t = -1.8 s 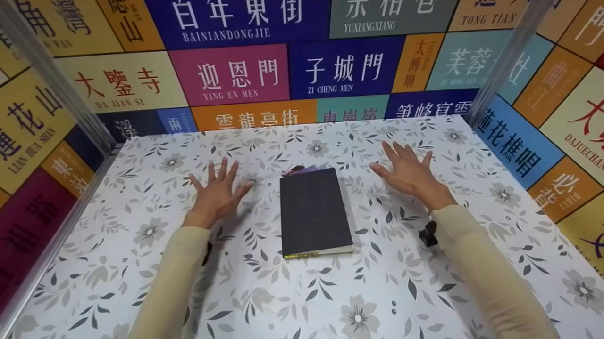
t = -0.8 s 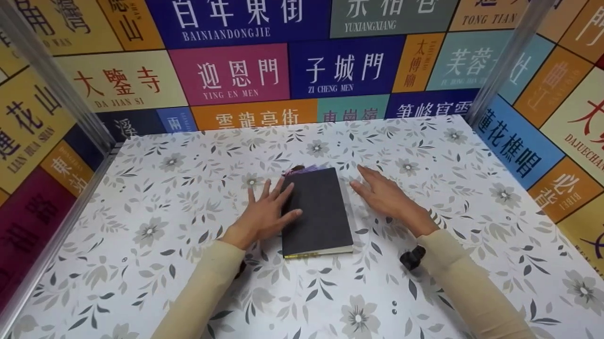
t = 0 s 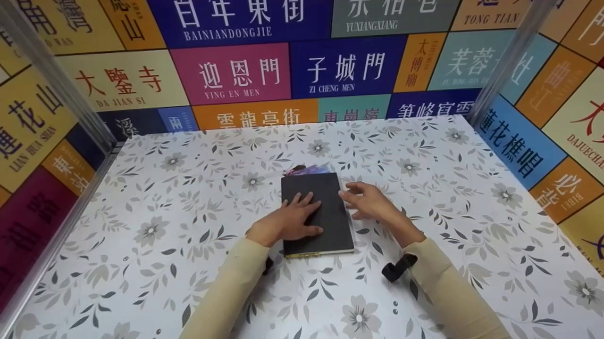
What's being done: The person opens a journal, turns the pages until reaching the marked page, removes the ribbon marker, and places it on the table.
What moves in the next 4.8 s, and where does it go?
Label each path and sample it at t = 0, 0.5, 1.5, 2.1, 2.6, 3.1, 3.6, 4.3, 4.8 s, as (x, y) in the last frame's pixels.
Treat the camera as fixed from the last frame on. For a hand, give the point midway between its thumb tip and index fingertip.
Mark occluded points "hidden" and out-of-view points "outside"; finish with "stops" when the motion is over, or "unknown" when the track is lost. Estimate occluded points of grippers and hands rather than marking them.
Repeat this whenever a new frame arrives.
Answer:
black-covered journal: (316, 214) (316, 214) (315, 214) (316, 213) (315, 211) (313, 211) (310, 212) (287, 214) (284, 216)
left hand: (328, 211) (328, 213) (329, 211) (338, 201) (339, 194) (328, 183) (307, 189) (254, 206) (274, 224)
right hand: (348, 184) (346, 195) (347, 191) (345, 184) (342, 180) (334, 198) (331, 218) (335, 223) (336, 222)

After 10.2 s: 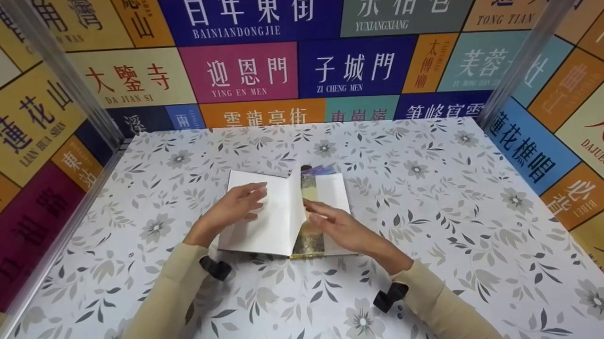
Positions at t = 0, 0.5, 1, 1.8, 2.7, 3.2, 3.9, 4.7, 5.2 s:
left hand: (272, 184) (258, 171) (255, 177) (250, 206) (278, 208) (287, 211) unknown
right hand: (312, 203) (295, 233) (297, 247) (301, 242) (321, 201) (316, 201) (319, 206) (322, 206) (320, 198)

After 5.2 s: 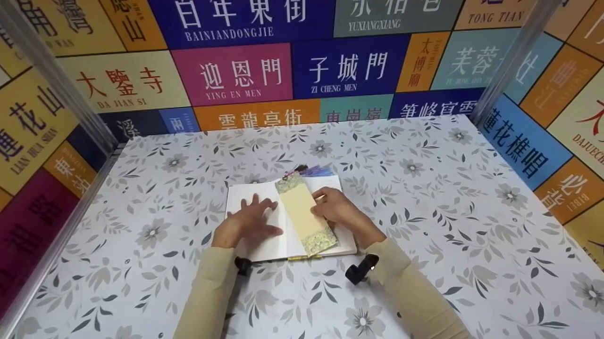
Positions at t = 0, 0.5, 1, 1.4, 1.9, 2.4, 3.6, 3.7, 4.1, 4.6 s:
cream bookmark with dark tassel: (305, 214) (306, 204) (321, 185) (344, 163) (372, 148) (379, 173) (383, 197) stops
right hand: (317, 199) (318, 185) (337, 170) (361, 151) (390, 139) (396, 163) (394, 188) stops

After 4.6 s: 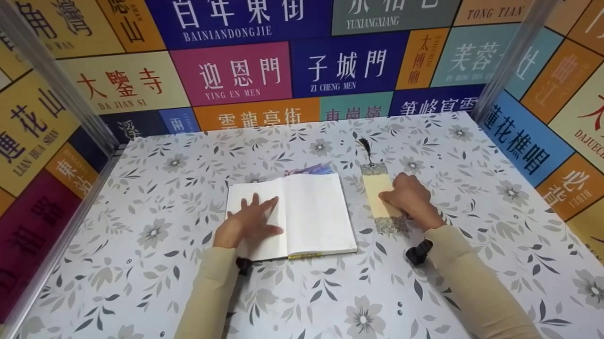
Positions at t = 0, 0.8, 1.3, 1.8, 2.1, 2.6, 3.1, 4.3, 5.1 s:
right hand: (394, 190) (343, 188) (317, 215) (310, 239) (312, 240) unknown

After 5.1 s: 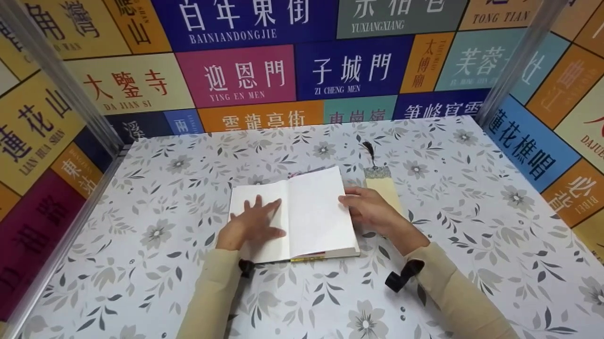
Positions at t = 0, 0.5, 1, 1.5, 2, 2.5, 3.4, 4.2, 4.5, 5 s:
left hand: (288, 211) (285, 211) (270, 221) (257, 228) (250, 231) (236, 197) (264, 210) (281, 216) stops
right hand: (345, 190) (345, 198) (345, 194) (337, 187) (311, 187) (296, 211) (295, 226) unknown

